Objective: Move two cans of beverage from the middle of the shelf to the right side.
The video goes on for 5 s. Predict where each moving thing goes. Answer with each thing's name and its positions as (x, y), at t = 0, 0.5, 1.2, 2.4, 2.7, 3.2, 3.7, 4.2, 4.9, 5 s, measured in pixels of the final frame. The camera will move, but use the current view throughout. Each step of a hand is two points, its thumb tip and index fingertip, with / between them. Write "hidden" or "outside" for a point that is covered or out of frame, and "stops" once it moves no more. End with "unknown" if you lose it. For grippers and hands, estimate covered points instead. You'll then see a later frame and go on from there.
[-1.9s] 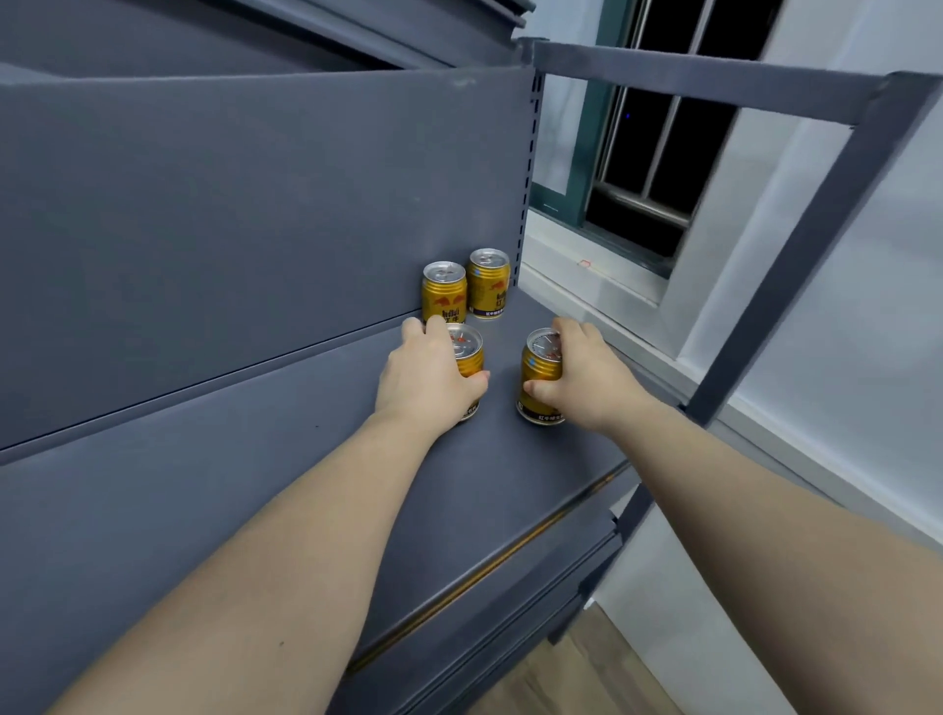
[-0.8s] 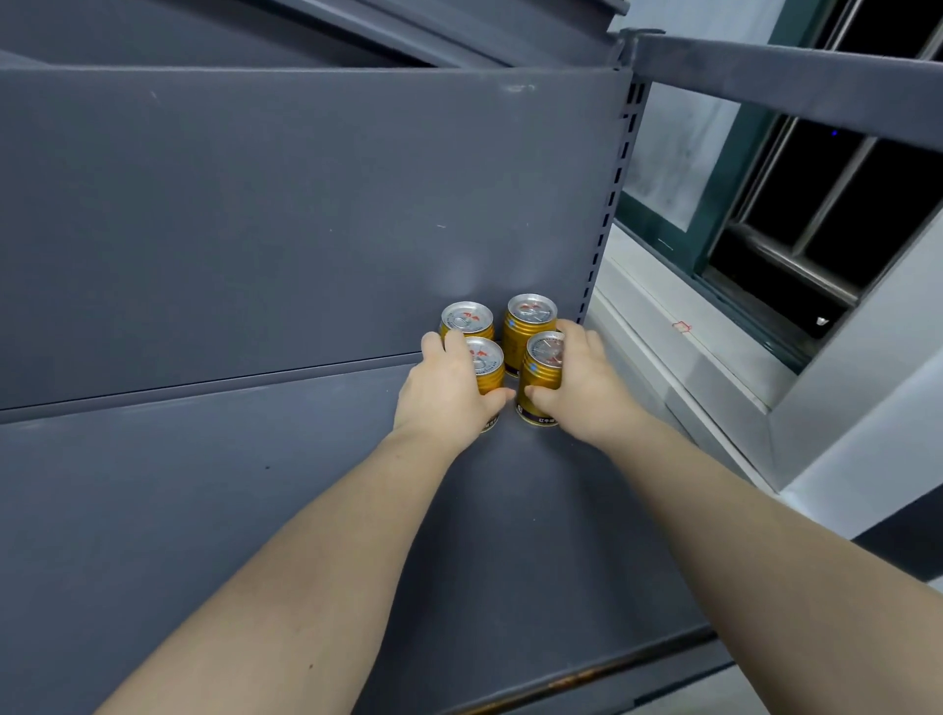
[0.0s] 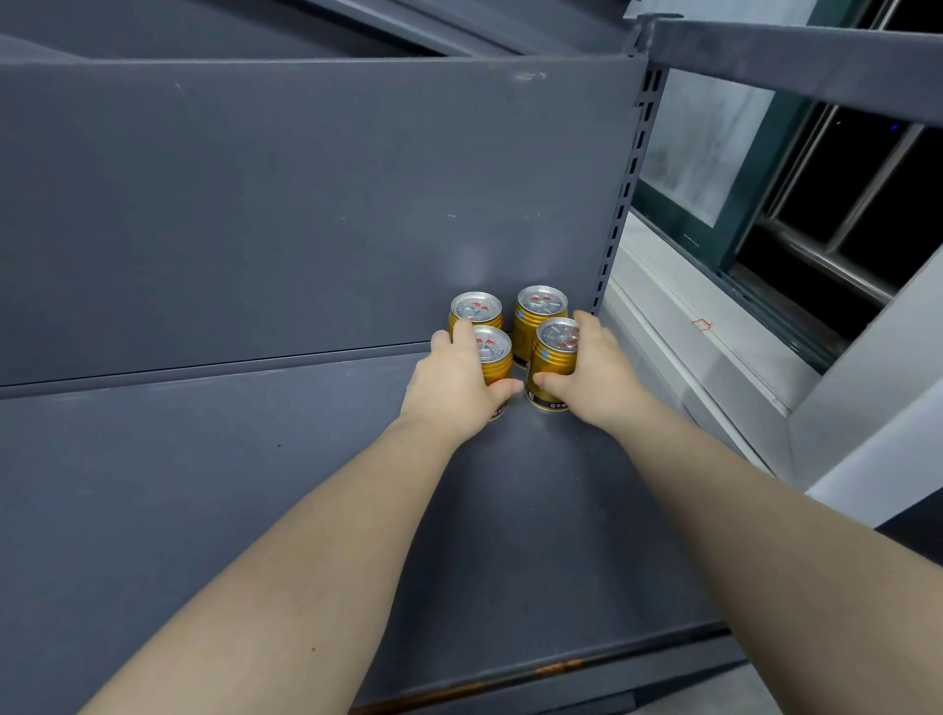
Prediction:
left hand: (520, 380)/(471, 328) (518, 376)/(472, 326) (485, 350)/(460, 348) (477, 393)/(443, 368) (467, 422)/(433, 393) (306, 558)/(285, 517) (7, 682)/outside outside unknown
right hand: (530, 376)/(564, 315) (531, 373)/(561, 314) (583, 331)/(592, 306) (521, 355)/(561, 308) (509, 391)/(545, 337) (342, 551)/(394, 464) (39, 700)/(128, 562) outside unknown

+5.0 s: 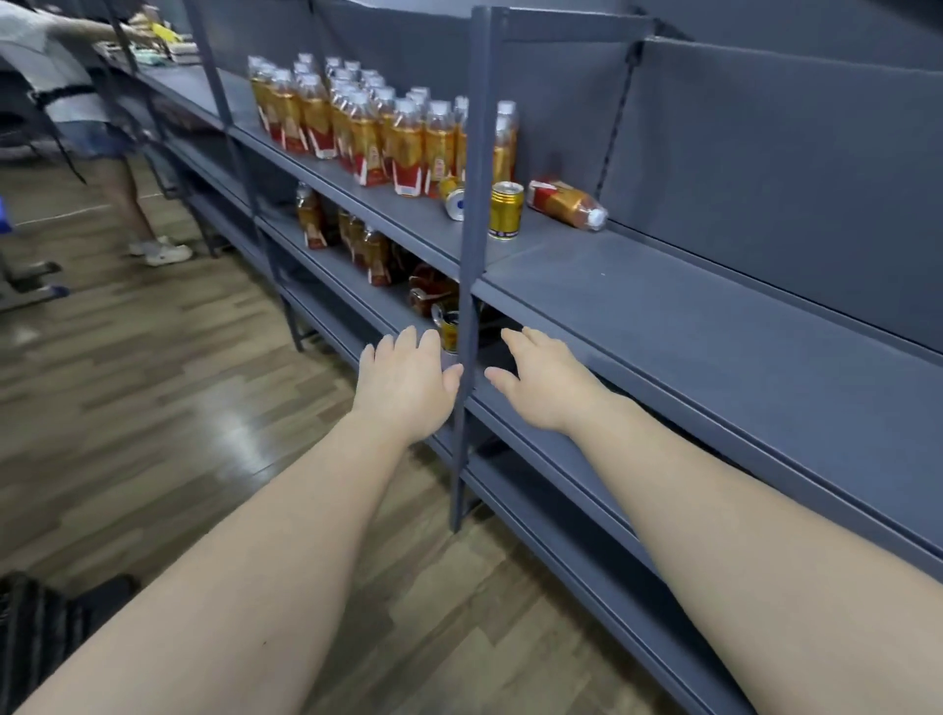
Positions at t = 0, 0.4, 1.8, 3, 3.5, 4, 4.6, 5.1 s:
gold beverage can: (454, 199) (454, 199) (454, 199) (458, 188) (454, 188) (454, 189) (440, 191) (412, 204)
gold beverage can: (505, 209) (505, 209) (505, 209) (486, 204) (469, 206) (466, 206) (454, 208) (416, 222)
left hand: (454, 362)/(430, 356) (360, 332)/(340, 328) (427, 194)/(425, 185) (462, 181)/(460, 164) (447, 202)/(458, 174) (462, 191)/(463, 165) (448, 190)/(451, 168) (421, 202)/(423, 176)
right hand: (489, 365)/(506, 328) (382, 332)/(398, 302) (428, 205)/(447, 199) (481, 199)/(507, 181) (463, 200)/(492, 179) (466, 177)/(495, 180) (447, 199)/(475, 180) (408, 210)/(438, 191)

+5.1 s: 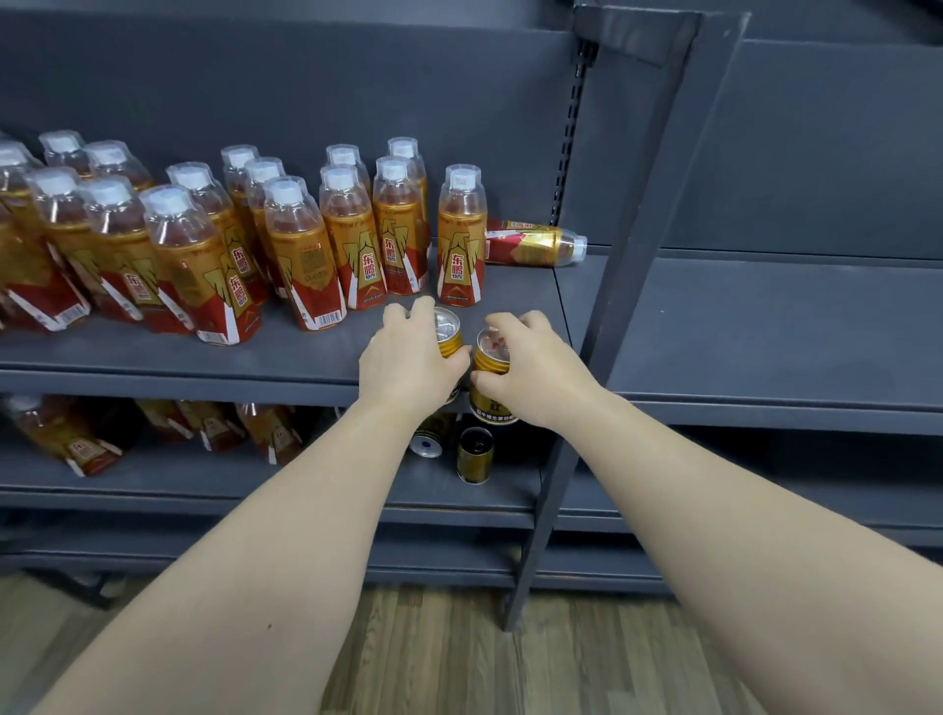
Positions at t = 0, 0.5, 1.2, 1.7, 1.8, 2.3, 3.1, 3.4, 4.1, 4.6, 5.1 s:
gold beverage can: (445, 348) (581, 463) outside outside outside outside outside outside outside outside outside
gold beverage can: (494, 376) (655, 487) outside outside outside outside outside outside outside outside outside
left hand: (470, 341)/(428, 298) (625, 453)/(573, 393) outside outside outside outside outside outside outside outside outside
right hand: (472, 366)/(486, 312) (628, 474)/(647, 401) outside outside outside outside outside outside outside outside outside

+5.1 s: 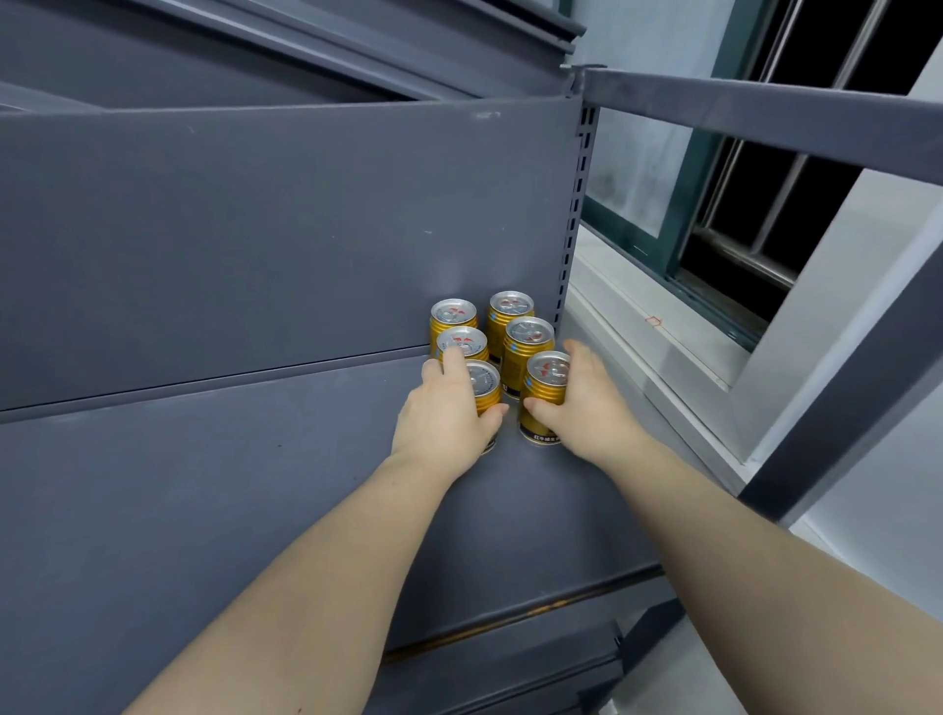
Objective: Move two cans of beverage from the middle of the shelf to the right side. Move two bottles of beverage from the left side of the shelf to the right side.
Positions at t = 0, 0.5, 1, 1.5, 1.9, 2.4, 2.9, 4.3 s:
left hand: (506, 402)/(460, 352) (513, 400)/(469, 354) (515, 402)/(470, 358) (519, 405)/(467, 352) (506, 431)/(448, 364) (392, 515)/(355, 465) (162, 637)/(133, 573) unknown
right hand: (522, 399)/(560, 336) (521, 396)/(548, 341) (518, 398)/(545, 345) (518, 399)/(546, 344) (565, 373)/(584, 345) (485, 484)/(509, 436) (211, 628)/(260, 535) unknown

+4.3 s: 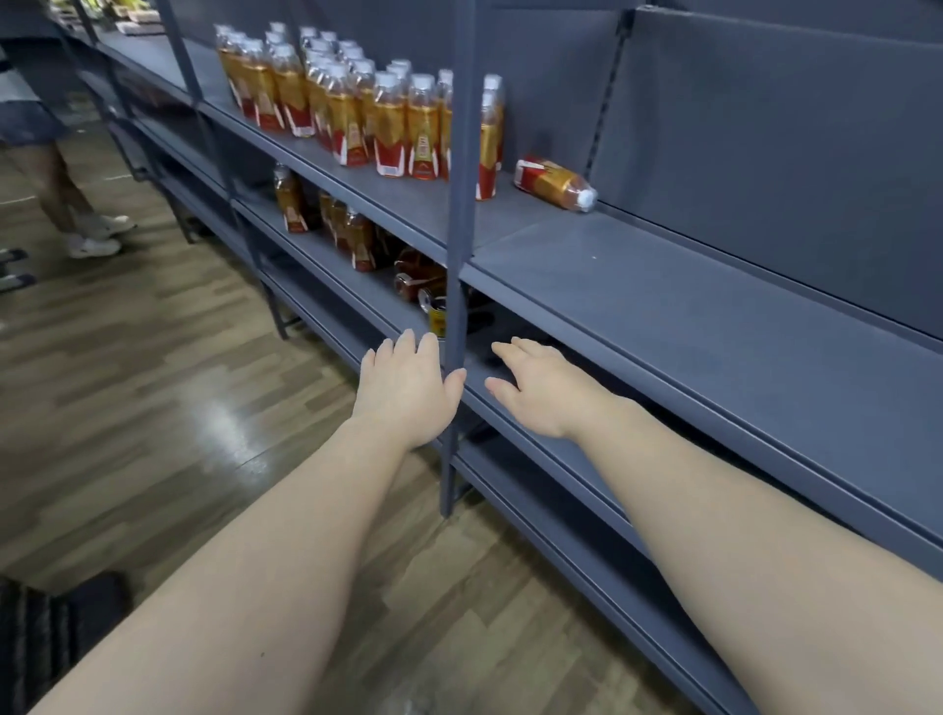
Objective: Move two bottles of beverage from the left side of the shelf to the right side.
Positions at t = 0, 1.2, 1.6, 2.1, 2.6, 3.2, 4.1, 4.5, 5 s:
amber drink bottle with red and gold label: (389, 127) (389, 127) (389, 127) (389, 127) (389, 127) (392, 126) (396, 135) (399, 137) (407, 141)
amber drink bottle with red and gold label: (423, 130) (423, 130) (423, 130) (423, 130) (423, 130) (425, 128) (428, 136) (430, 143) (438, 150)
left hand: (458, 367)/(429, 362) (335, 220)/(317, 223) (369, 196)/(358, 194) (398, 182)/(400, 170) (407, 154)/(408, 144) (393, 106)/(374, 67) (393, 119)/(380, 86) (395, 122)/(383, 88) (400, 128)/(394, 89)
right hand: (489, 375)/(496, 337) (343, 213)/(352, 200) (377, 194)/(395, 185) (412, 184)/(441, 178) (434, 161)/(454, 153) (410, 110)/(431, 84) (406, 115)/(440, 77) (407, 121)/(443, 83) (408, 125)/(450, 102)

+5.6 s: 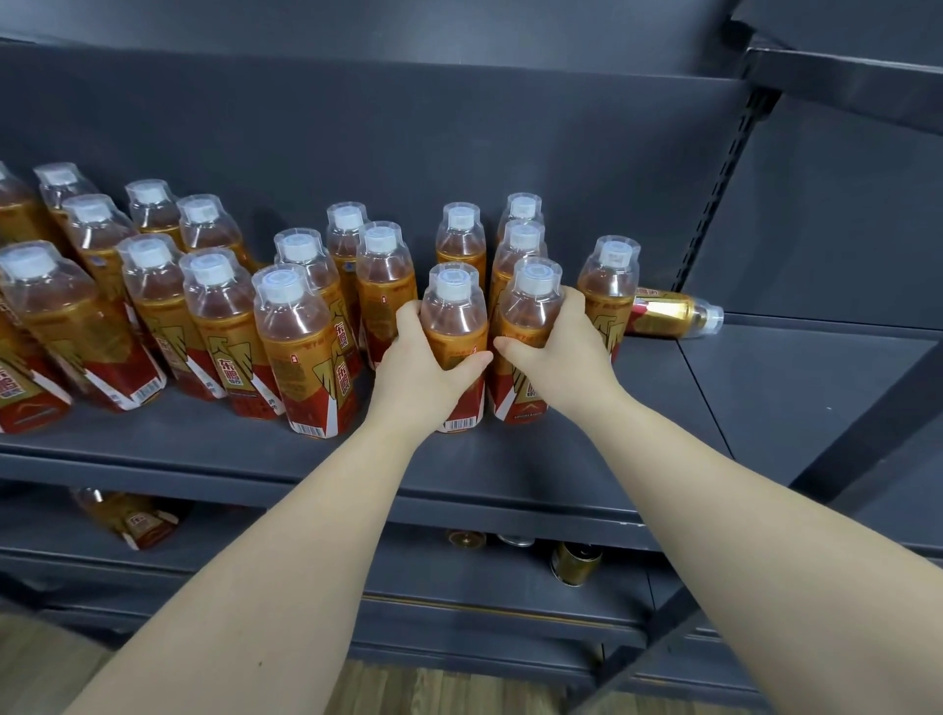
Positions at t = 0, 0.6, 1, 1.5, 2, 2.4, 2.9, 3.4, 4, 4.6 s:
amber drink bottle with red and gold label: (455, 348) (461, 352) (459, 351) (473, 360) (532, 441) (772, 623) outside outside (854, 348) (791, 305)
amber drink bottle with red and gold label: (525, 342) (541, 352) (542, 352) (558, 368) (645, 458) (908, 661) outside outside outside (880, 308)
left hand: (487, 350)/(425, 296) (505, 346)/(429, 304) (499, 347)/(439, 309) (509, 361)/(445, 321) (605, 463)/(516, 414) outside/(819, 627) outside outside outside/(888, 322) (875, 296)/(810, 275)
right hand: (499, 334)/(542, 290) (505, 349)/(567, 294) (506, 355)/(569, 307) (525, 371)/(583, 331) (630, 490)/(691, 429) outside outside outside outside (902, 301)/(931, 278)

